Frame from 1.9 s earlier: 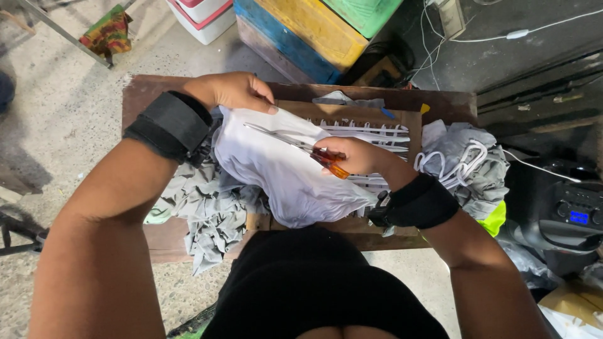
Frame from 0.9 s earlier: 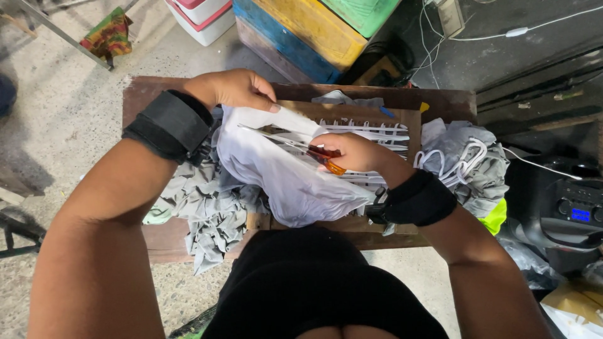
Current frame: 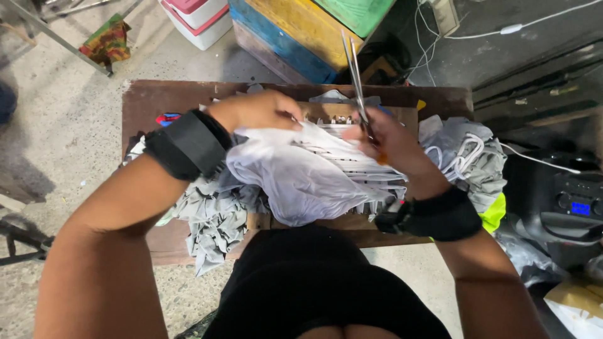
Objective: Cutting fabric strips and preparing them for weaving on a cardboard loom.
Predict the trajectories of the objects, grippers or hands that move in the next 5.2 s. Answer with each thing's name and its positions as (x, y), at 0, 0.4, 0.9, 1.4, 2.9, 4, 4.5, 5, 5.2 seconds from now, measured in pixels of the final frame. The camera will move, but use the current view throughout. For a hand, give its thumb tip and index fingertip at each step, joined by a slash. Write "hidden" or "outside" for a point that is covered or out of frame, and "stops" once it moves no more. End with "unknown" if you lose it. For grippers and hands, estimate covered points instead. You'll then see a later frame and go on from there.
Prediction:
orange-handled scissors: (364, 113) (341, 109) (359, 117) (353, 113) (343, 167) (332, 164) (330, 162) (343, 161) (340, 161)
large white fabric piece: (295, 173) (308, 177) (310, 173) (309, 170) (299, 176) stops
left hand: (298, 131)/(299, 124) (305, 149)/(303, 144) (287, 152)/(301, 141) (299, 137)/(302, 124) (286, 141)/(293, 136) (297, 146)/(306, 138) (300, 146)/(307, 143) (262, 98)/(252, 112) (264, 119)/(262, 130)
right hand: (358, 145)/(353, 119) (335, 147)/(333, 118) (353, 148)/(353, 118) (358, 147)/(358, 114) (364, 192)/(348, 163) (351, 188)/(335, 161) (348, 187)/(333, 161) (349, 185)/(339, 161) (348, 186)/(337, 163)

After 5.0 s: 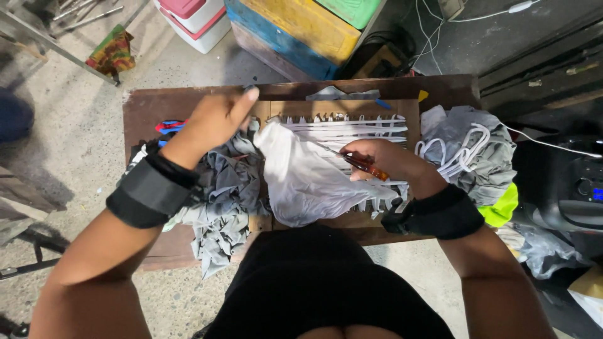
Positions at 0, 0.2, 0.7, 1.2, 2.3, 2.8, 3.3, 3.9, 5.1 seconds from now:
orange-handled scissors: (344, 157) (341, 158) (337, 161) (318, 150) (311, 141) (307, 139) (300, 135) (295, 143) (346, 91)
large white fabric piece: (303, 179) (301, 175) (294, 166) (289, 164) (290, 162) (288, 163) (291, 167) (293, 169) (299, 157)
left hand: (256, 98)/(249, 113) (260, 120)/(260, 130) (258, 117)/(259, 104) (267, 119)/(257, 89) (265, 107)/(258, 71) (269, 114)/(264, 77) (278, 128)/(283, 112) (281, 136)/(289, 126) (255, 100)/(265, 119)
right hand: (351, 182)/(340, 157) (350, 183)/(338, 159) (341, 188)/(330, 161) (329, 183)/(314, 155) (322, 176)/(309, 147) (319, 176)/(306, 145) (316, 173)/(304, 142) (310, 185)/(300, 155) (337, 132)/(338, 97)

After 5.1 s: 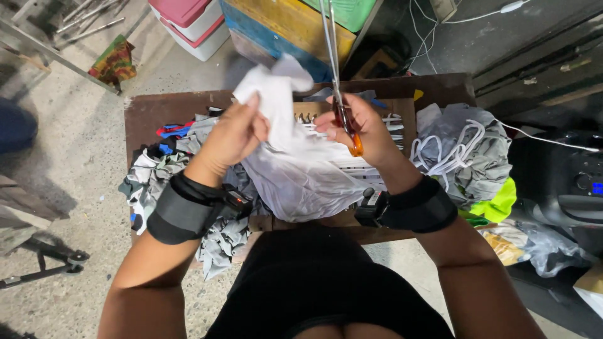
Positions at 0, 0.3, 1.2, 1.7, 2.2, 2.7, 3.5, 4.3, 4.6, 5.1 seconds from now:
orange-handled scissors: (337, 94) (340, 91) (343, 94) (336, 144) (334, 149) (334, 148) (332, 153) (321, 147) (323, 146) (321, 151)
left hand: (249, 106)/(260, 124) (290, 135)/(292, 92) (257, 106)/(278, 106) (271, 121)/(262, 78) (277, 124)/(268, 86) (260, 110)/(249, 71) (274, 118)/(259, 71) (283, 123)/(261, 69) (283, 124)/(264, 74) (284, 120)/(257, 71)
right hand: (330, 134)/(330, 101) (327, 132)/(324, 93) (334, 125)/(335, 97) (346, 180)/(331, 149) (339, 180)/(326, 150) (341, 180)/(328, 150) (340, 185)/(326, 157) (332, 181)/(313, 150) (331, 180)/(315, 153) (333, 187)/(315, 160)

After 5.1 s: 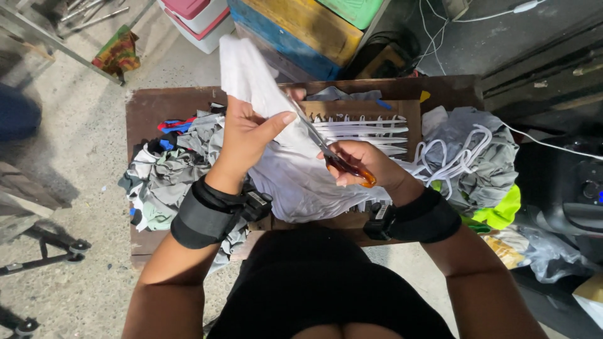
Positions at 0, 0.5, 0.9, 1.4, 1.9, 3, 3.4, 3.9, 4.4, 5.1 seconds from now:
large white fabric piece: (292, 160) (287, 166) (291, 168) (293, 168) (296, 169) (297, 171) (296, 172) stops
left hand: (289, 117)/(263, 66) (290, 130)/(261, 71) (298, 137)/(269, 76) (292, 128)/(266, 76) (282, 116)/(256, 63) (284, 110)/(255, 56) (292, 121)/(265, 55) (292, 131)/(261, 45) (283, 113)/(255, 46) (292, 140)/(284, 61)

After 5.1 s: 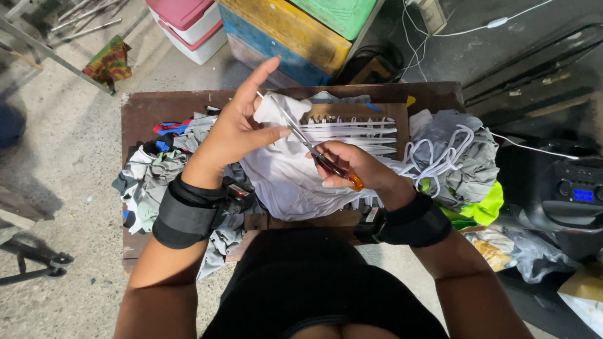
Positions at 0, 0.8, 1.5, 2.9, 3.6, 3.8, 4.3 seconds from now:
orange-handled scissors: (311, 148) (314, 149) (307, 147) (349, 127) (508, 121) (495, 126) (443, 133)
large white fabric piece: (285, 169) (285, 170) (282, 174) (291, 183) (283, 172) stops
left hand: (284, 135)/(276, 60) (281, 135)/(276, 65) (290, 147)/(298, 109) (236, 143)/(233, 123) (311, 210)/(327, 174) (319, 197)/(332, 179) (318, 172)/(335, 157)
right hand: (323, 187)/(308, 159) (323, 185)/(310, 159) (320, 185)/(304, 159) (341, 163)/(337, 139) (478, 135)/(501, 118) (455, 144)/(476, 125) (441, 144)/(440, 133)

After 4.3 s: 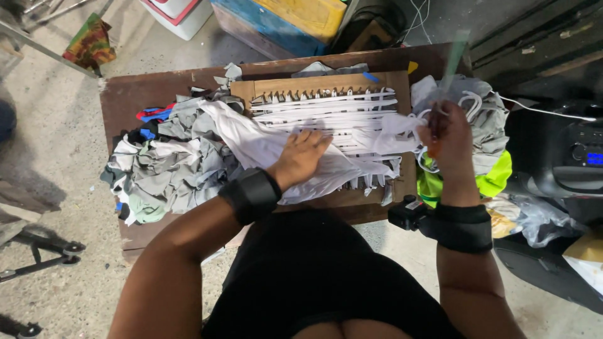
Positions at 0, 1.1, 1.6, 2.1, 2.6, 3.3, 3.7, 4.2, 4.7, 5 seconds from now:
orange-handled scissors: (443, 104) (351, 139) (348, 163) (438, 92) (417, 107) (379, 138) (408, 168) (399, 181) (381, 179) (381, 180)
large white fabric piece: (275, 153) (282, 172) (284, 167) (295, 153) (278, 147) (272, 172) (239, 157) (284, 184) stops
left hand: (311, 155)/(328, 137) (305, 145)/(301, 140) (287, 138)/(282, 133) (240, 147)/(233, 134) (193, 138)/(202, 135) (284, 140)/(292, 119) (344, 165)/(350, 158) (358, 160)/(364, 157) (363, 157)/(367, 153) (364, 158)/(367, 154)
right hand: (441, 116)/(439, 104) (349, 156)/(358, 135) (351, 166)/(351, 155) (414, 125)/(420, 106) (408, 139)/(408, 117) (377, 159)/(377, 141) (427, 192)/(421, 162) (412, 205)/(404, 176) (397, 203)/(386, 178) (397, 203)/(387, 179)

